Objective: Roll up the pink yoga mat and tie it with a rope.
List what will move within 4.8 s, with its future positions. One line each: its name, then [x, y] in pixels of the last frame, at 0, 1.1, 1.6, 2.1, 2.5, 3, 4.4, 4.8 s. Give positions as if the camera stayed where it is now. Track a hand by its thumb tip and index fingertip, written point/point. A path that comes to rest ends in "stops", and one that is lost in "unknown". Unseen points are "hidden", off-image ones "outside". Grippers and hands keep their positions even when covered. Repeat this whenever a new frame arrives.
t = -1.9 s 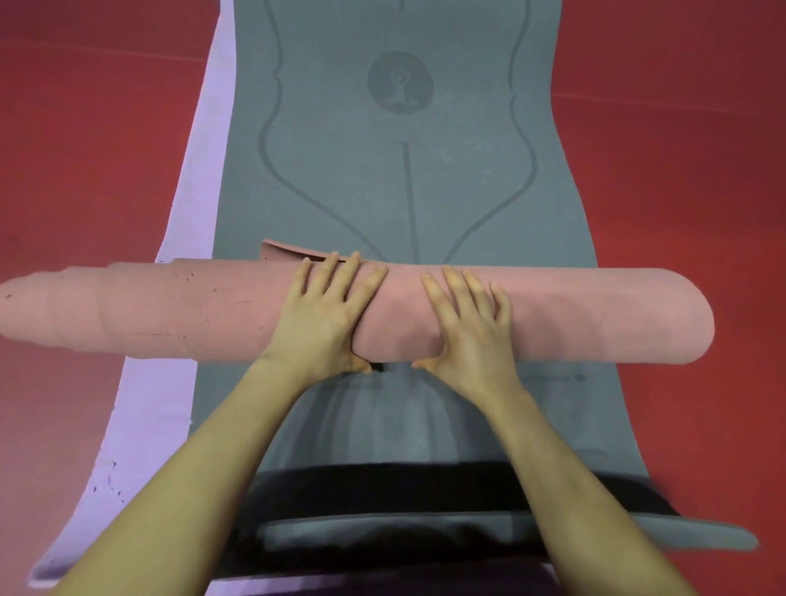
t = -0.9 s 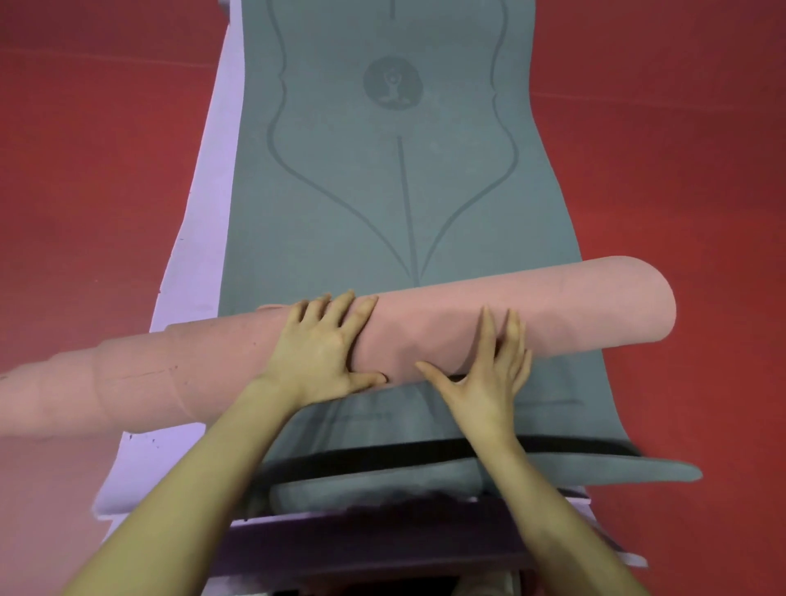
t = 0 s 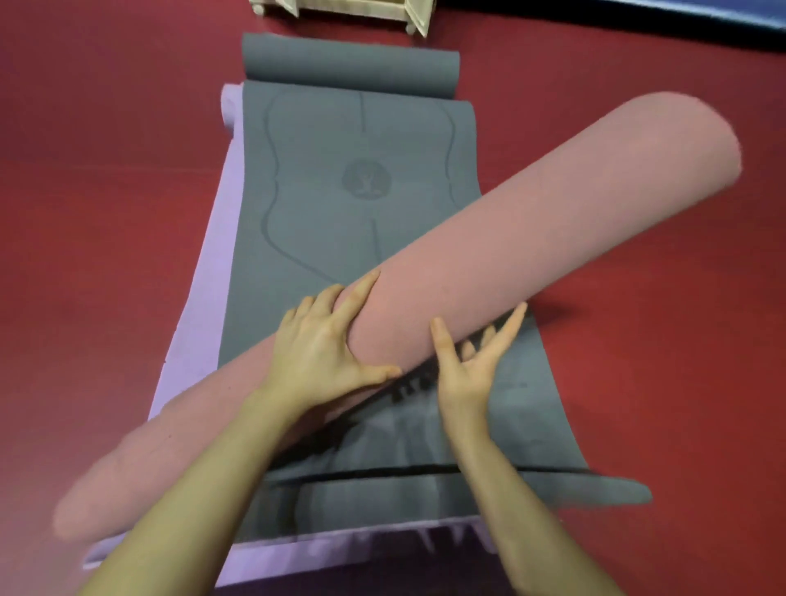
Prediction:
pink yoga mat: [399, 313] outside hidden hidden hidden hidden [281, 186] [195, 413]
left hand: [402, 370]/[372, 267] outside unknown

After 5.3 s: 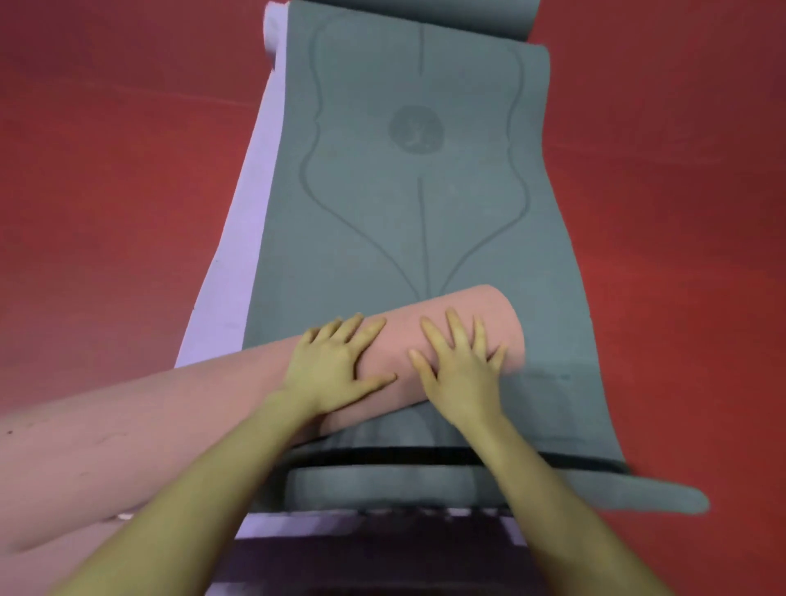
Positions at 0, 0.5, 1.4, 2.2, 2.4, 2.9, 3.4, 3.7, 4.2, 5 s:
pink yoga mat: [246, 412] [304, 386] [169, 476] [218, 438] [222, 430] [216, 408] hidden hidden hidden hidden
left hand: [391, 375]/[379, 313] [125, 420]/[116, 386] outside [44, 583]/[43, 579] outside outside unknown
right hand: [410, 354]/[422, 323] [161, 420]/[169, 373] [48, 537]/[49, 465] [60, 506]/[51, 454] [82, 510]/[71, 409] [122, 477]/[53, 363] unknown

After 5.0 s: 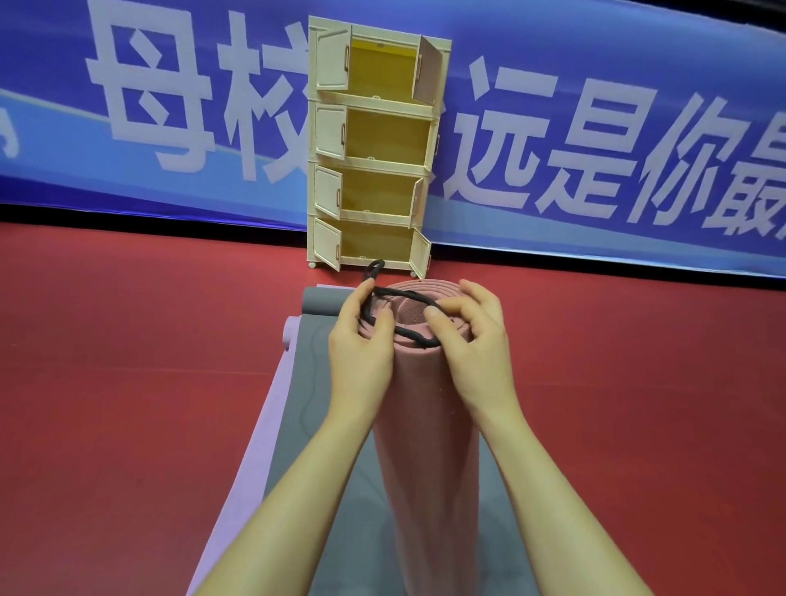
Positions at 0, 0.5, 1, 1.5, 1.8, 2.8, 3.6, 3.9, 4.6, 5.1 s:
pink yoga mat: [427, 449] [366, 417] [350, 413] [306, 425] stops
black rope loop: [403, 307] [382, 267] [376, 270] [348, 283] [353, 293] [358, 360] [356, 406] [351, 406] [316, 443] [301, 458]
left hand: [384, 307]/[373, 275] [362, 267]/[333, 229] [319, 263]/[326, 255] [277, 265]/[292, 275] [274, 278]/[300, 301] [289, 292]/[299, 298] [285, 271]/[282, 287] [271, 285]/[275, 300] [238, 398]/[240, 408] [236, 423]/[234, 431]
right hand: [426, 313]/[427, 309] [424, 284]/[428, 277] [439, 292]/[431, 298] [406, 321]/[401, 320] [417, 321]/[407, 329] [422, 311]/[414, 306] [430, 296]/[424, 298] [411, 321]/[414, 321] [386, 414]/[383, 418] [359, 435]/[354, 439]

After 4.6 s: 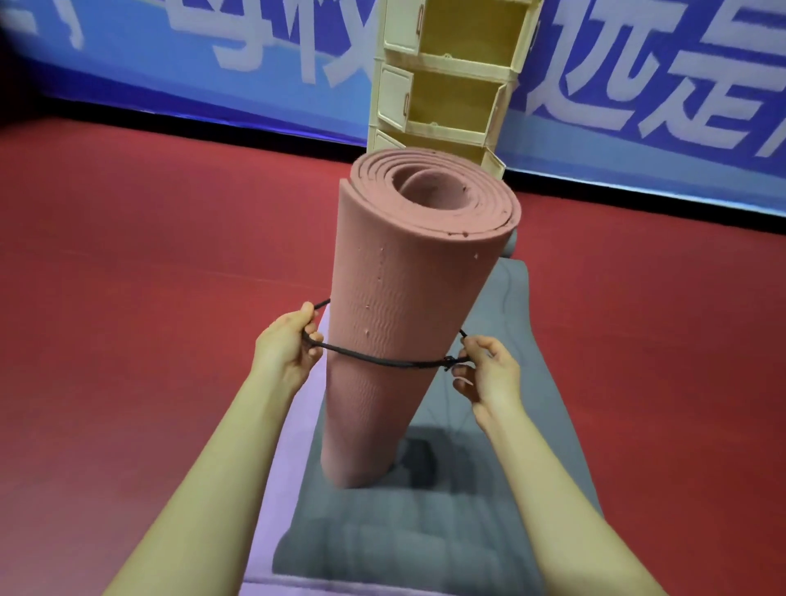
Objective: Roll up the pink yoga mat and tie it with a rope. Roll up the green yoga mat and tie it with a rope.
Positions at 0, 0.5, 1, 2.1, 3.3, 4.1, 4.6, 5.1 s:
pink yoga mat: [393, 326] [393, 326] [370, 299] [226, 346] [162, 478] stops
black rope loop: [387, 361] [368, 374] [376, 356] [266, 283] [205, 403] stops
left hand: [310, 305]/[313, 315] [305, 330]/[304, 338] [350, 358]/[331, 323] [256, 377]/[199, 312] [312, 431]/[304, 417] [414, 535]/[411, 514] [419, 567]/[420, 527] [407, 539]/[406, 499]
right hand: [467, 341]/[466, 345] [430, 359]/[426, 362] [398, 376]/[415, 341] [268, 356]/[282, 315] [352, 442]/[353, 430] [466, 559]/[465, 532] [459, 575]/[464, 537] [445, 550]/[455, 512]

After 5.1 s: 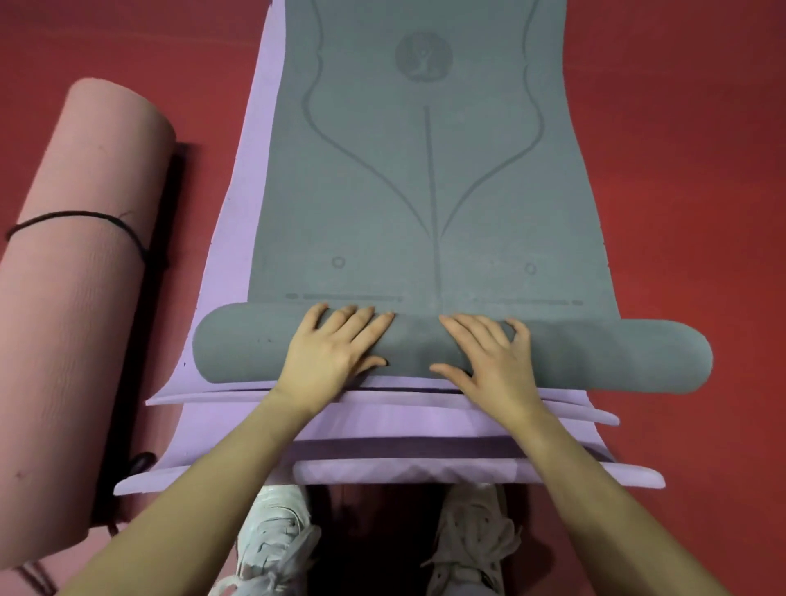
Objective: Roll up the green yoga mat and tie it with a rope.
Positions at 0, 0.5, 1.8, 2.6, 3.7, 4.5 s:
gray-green yoga mat: [432, 184] [415, 208] [418, 235] [418, 229] [416, 202] [418, 168]
left hand: [386, 350]/[383, 308] [360, 385]/[353, 358] [359, 384]/[354, 373] [363, 377]/[355, 350] [386, 318]/[379, 297] [388, 303]/[377, 260]
right hand: [434, 356]/[446, 316] [433, 395]/[437, 362] [437, 411]/[442, 383] [437, 383]/[441, 362] [432, 330]/[434, 307] [417, 308]/[420, 262]

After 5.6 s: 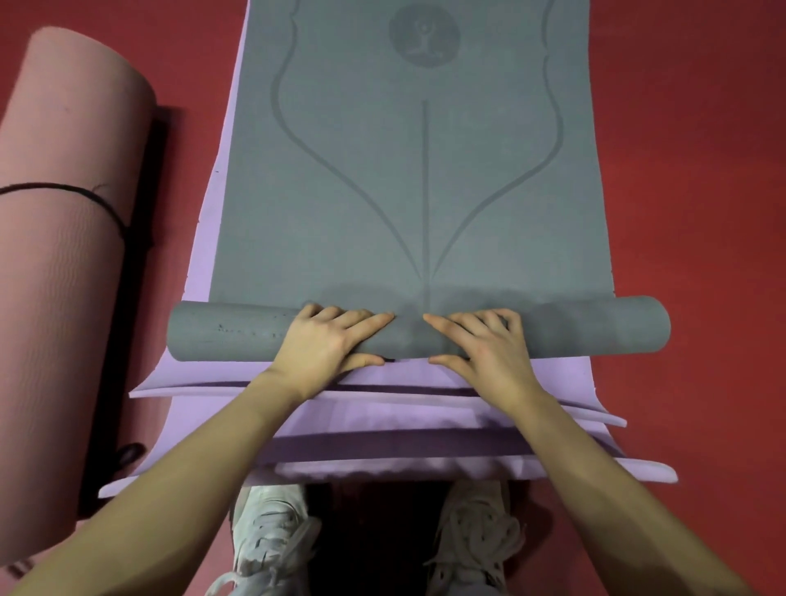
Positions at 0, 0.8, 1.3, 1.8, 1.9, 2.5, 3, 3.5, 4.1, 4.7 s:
gray-green yoga mat: [424, 184] [421, 163] [421, 120] [420, 113] [420, 111] [424, 114] [422, 145] [421, 133] [421, 110] [421, 111]
left hand: [384, 356]/[386, 311] [377, 283]/[371, 263] [382, 248]/[371, 218] [384, 254]/[370, 206] [385, 247]/[370, 206] [387, 287]/[372, 244] [382, 317]/[369, 290] [378, 267]/[370, 249] [379, 239]/[369, 209] [385, 262]/[373, 212]
right hand: [430, 351]/[430, 314] [434, 296]/[433, 268] [419, 249]/[427, 219] [413, 260]/[422, 203] [414, 253]/[424, 205] [420, 285]/[433, 247] [417, 320]/[429, 285] [423, 281]/[426, 255] [409, 261]/[421, 206] [414, 268]/[420, 210]

